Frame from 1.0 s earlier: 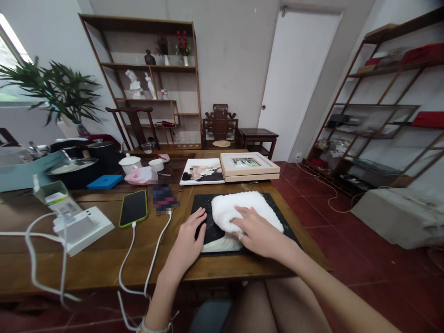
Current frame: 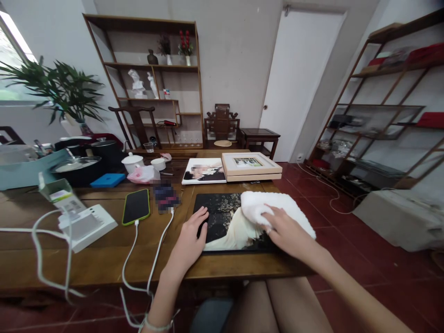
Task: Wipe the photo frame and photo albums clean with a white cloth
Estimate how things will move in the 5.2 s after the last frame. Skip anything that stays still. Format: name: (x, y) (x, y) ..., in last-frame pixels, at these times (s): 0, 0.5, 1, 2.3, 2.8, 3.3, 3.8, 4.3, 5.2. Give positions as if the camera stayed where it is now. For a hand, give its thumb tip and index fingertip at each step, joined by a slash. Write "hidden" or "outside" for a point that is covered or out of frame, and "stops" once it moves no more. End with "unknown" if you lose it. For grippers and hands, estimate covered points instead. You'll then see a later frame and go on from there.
white fluffy cloth: (275, 211) (215, 193) (266, 200) (278, 201) (288, 235) (266, 196) (288, 230) (269, 197) (271, 200)
left hand: (207, 222)/(211, 214) (206, 223)/(212, 215) (206, 223)/(212, 214) (211, 226)/(214, 216) (213, 230)/(213, 215) (212, 229)/(214, 216) stops
right hand: (266, 226)/(258, 224) (204, 206)/(199, 204) (260, 216)/(253, 212) (273, 209)/(266, 210) (290, 266)/(280, 267) (261, 207)/(256, 207) (294, 261)/(286, 263) (261, 207)/(255, 207) (264, 210)/(258, 210)

